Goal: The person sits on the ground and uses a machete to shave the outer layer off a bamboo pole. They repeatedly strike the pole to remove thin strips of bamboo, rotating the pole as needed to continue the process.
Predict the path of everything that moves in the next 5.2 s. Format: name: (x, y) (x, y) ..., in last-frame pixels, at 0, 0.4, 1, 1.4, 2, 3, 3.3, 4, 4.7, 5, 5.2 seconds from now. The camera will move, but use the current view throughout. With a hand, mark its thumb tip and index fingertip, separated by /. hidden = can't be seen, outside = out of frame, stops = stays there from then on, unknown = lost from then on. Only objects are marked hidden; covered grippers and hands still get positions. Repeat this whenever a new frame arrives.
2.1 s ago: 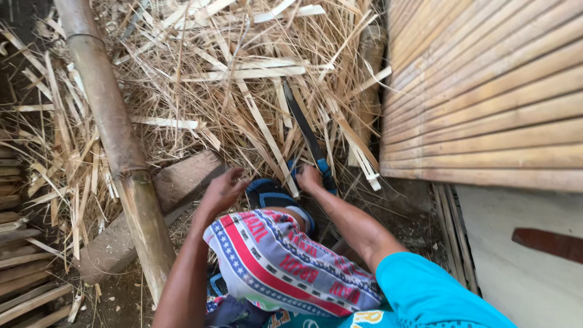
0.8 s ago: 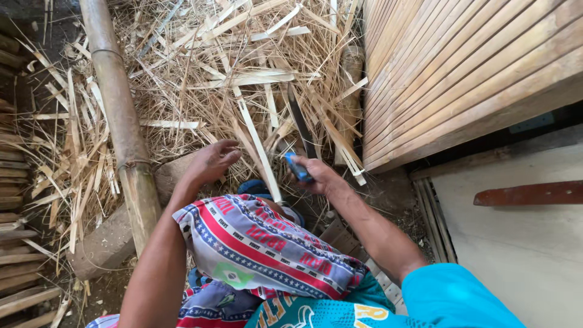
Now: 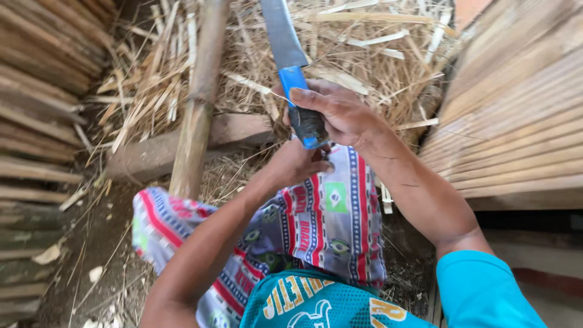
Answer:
machete with blue handle: (286, 53) (253, 66) (241, 98) (241, 105) (261, 114) (217, 171) (223, 165) (229, 141) (254, 99) (234, 136) (237, 141)
thick bamboo pole: (201, 96) (201, 96) (201, 96) (201, 96) (216, 115) (206, 138) (204, 142) (202, 143) (207, 138) (200, 142) (201, 141)
left hand: (333, 168)/(329, 154) (370, 244)/(385, 232) (259, 191)/(260, 186) (258, 200)/(255, 199) (235, 186)/(210, 167) (231, 214)/(212, 209) (230, 218)/(208, 211) (231, 219)/(208, 213) (233, 217)/(210, 210) (228, 203)/(222, 198) (233, 212)/(205, 201)
right hand: (297, 92)/(285, 95) (267, 97)/(261, 100) (250, 127)/(259, 120) (262, 137)/(264, 128) (283, 140)/(289, 133) (252, 163)/(252, 159) (258, 157)/(255, 152) (261, 143)/(266, 149) (279, 110)/(283, 109) (261, 147)/(260, 129) (269, 147)/(270, 133)

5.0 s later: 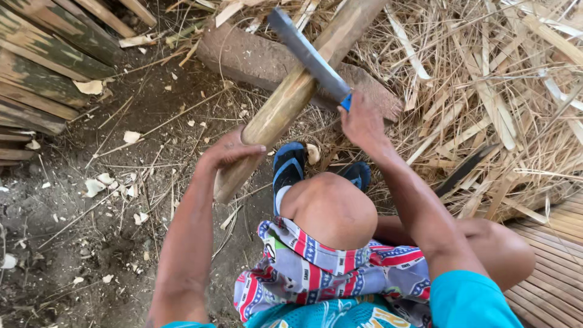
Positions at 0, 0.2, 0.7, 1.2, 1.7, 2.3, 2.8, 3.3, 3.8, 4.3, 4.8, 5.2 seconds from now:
machete with blue handle: (321, 69) (319, 76) (305, 67) (291, 74) (271, 121) (274, 87) (376, 22) (294, 62) (294, 64) (280, 82) (339, 60) (281, 86)
thick bamboo pole: (299, 86) (299, 83) (304, 87) (305, 83) (302, 81) (302, 78) (309, 71) (302, 77) (304, 71) (302, 73) (303, 75) (307, 84)
left hand: (269, 158)/(258, 131) (265, 164)/(238, 125) (269, 160)/(240, 135) (270, 160)/(240, 135) (270, 155)/(239, 134) (268, 151)/(239, 131) (268, 151)/(237, 131) (266, 148)/(239, 129) (265, 146)/(239, 128) (263, 146)/(241, 128) (263, 146)/(248, 124) (272, 158)/(245, 125)
right hand: (342, 109)/(357, 86) (349, 115)/(363, 98) (334, 104)/(342, 100) (333, 105)/(335, 104) (322, 125)/(325, 119) (320, 108)/(323, 104) (371, 61)/(379, 59) (328, 102)/(330, 99) (335, 98)/(338, 93) (330, 97)/(334, 100) (357, 103)/(369, 85) (325, 116)/(326, 109)

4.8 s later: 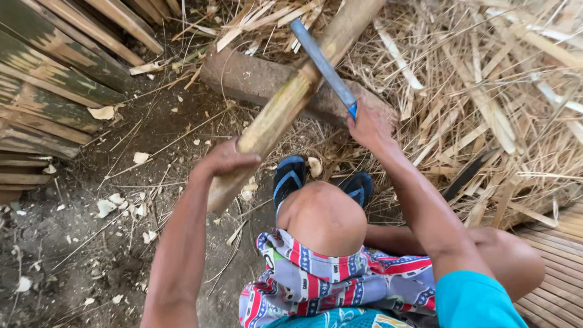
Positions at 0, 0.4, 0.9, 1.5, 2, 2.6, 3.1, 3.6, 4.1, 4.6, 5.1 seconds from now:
machete with blue handle: (331, 77) (277, 104) (275, 112) (314, 70) (266, 134) (335, 66) (303, 95) (270, 134) (264, 145) (309, 79) (312, 71)
thick bamboo pole: (295, 93) (299, 100) (299, 101) (305, 100) (302, 103) (307, 103) (303, 110) (303, 106) stops
left hand: (261, 161)/(248, 141) (271, 172)/(245, 142) (276, 174)/(246, 146) (275, 174)/(247, 144) (274, 174)/(247, 148) (278, 174)/(249, 148) (271, 184)/(247, 150) (272, 180)/(248, 148) stops
right hand: (351, 117)/(360, 99) (320, 130)/(321, 123) (322, 128)/(324, 118) (343, 100)/(347, 99) (318, 135)/(319, 129) (358, 109)/(365, 105) (334, 129)/(338, 123) (321, 140)/(322, 137) (317, 146)/(319, 142) (345, 104)/(348, 99) (342, 107)/(341, 108)

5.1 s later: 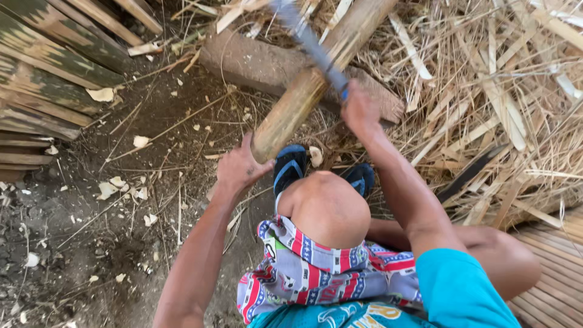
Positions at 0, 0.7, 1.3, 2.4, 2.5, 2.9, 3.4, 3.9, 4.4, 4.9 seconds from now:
machete with blue handle: (319, 55) (330, 71) (304, 74) (280, 128) (315, 70) (274, 124) (370, 40) (318, 76) (285, 102) (275, 117)
right hand: (349, 93)/(348, 95) (357, 114)/(364, 105) (338, 114)/(338, 112) (327, 136)/(329, 131) (352, 103)/(355, 99) (328, 124)/(328, 120) (370, 82)/(379, 75) (347, 116)/(356, 108) (328, 133)/(330, 124) (329, 132)/(328, 124)

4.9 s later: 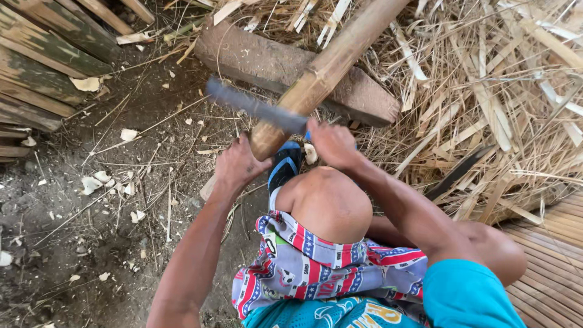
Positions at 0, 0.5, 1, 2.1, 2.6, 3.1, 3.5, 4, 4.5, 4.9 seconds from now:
machete with blue handle: (271, 115) (316, 58) (305, 72) (268, 122) (347, 57) (314, 77) (361, 49) (308, 70) (329, 61) (297, 77)
right hand: (325, 131)/(324, 123) (350, 94)/(357, 91) (338, 110)/(339, 102) (317, 141)/(324, 134) (360, 93)/(369, 88) (342, 115)/(347, 109) (363, 90)/(369, 85) (336, 114)/(340, 106) (354, 99)/(352, 106) (333, 117)/(333, 114)

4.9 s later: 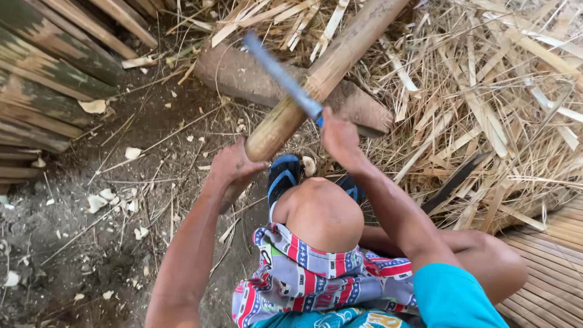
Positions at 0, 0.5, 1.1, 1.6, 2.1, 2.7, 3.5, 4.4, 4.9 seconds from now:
machete with blue handle: (292, 88) (332, 69) (287, 88) (339, 57) (284, 86) (273, 131) (279, 122) (336, 59) (357, 67)
thick bamboo pole: (302, 98) (307, 94) (307, 92) (307, 93) (303, 91) (306, 101) (308, 100) (311, 98) (313, 87)
left hand: (268, 167)/(246, 142) (267, 163)/(253, 134) (268, 167)/(244, 140) (270, 167)/(243, 142) (268, 164)/(243, 140) (272, 168)/(244, 139) (272, 171)/(245, 140) (274, 169)/(247, 136) (315, 117)/(296, 85)
right hand: (328, 125)/(328, 122) (352, 112)/(358, 100) (325, 125)/(326, 119) (354, 98)/(359, 90) (325, 113)/(326, 120) (323, 134)/(324, 132) (328, 133)/(327, 125) (355, 94)/(360, 94) (384, 104)/(387, 98)

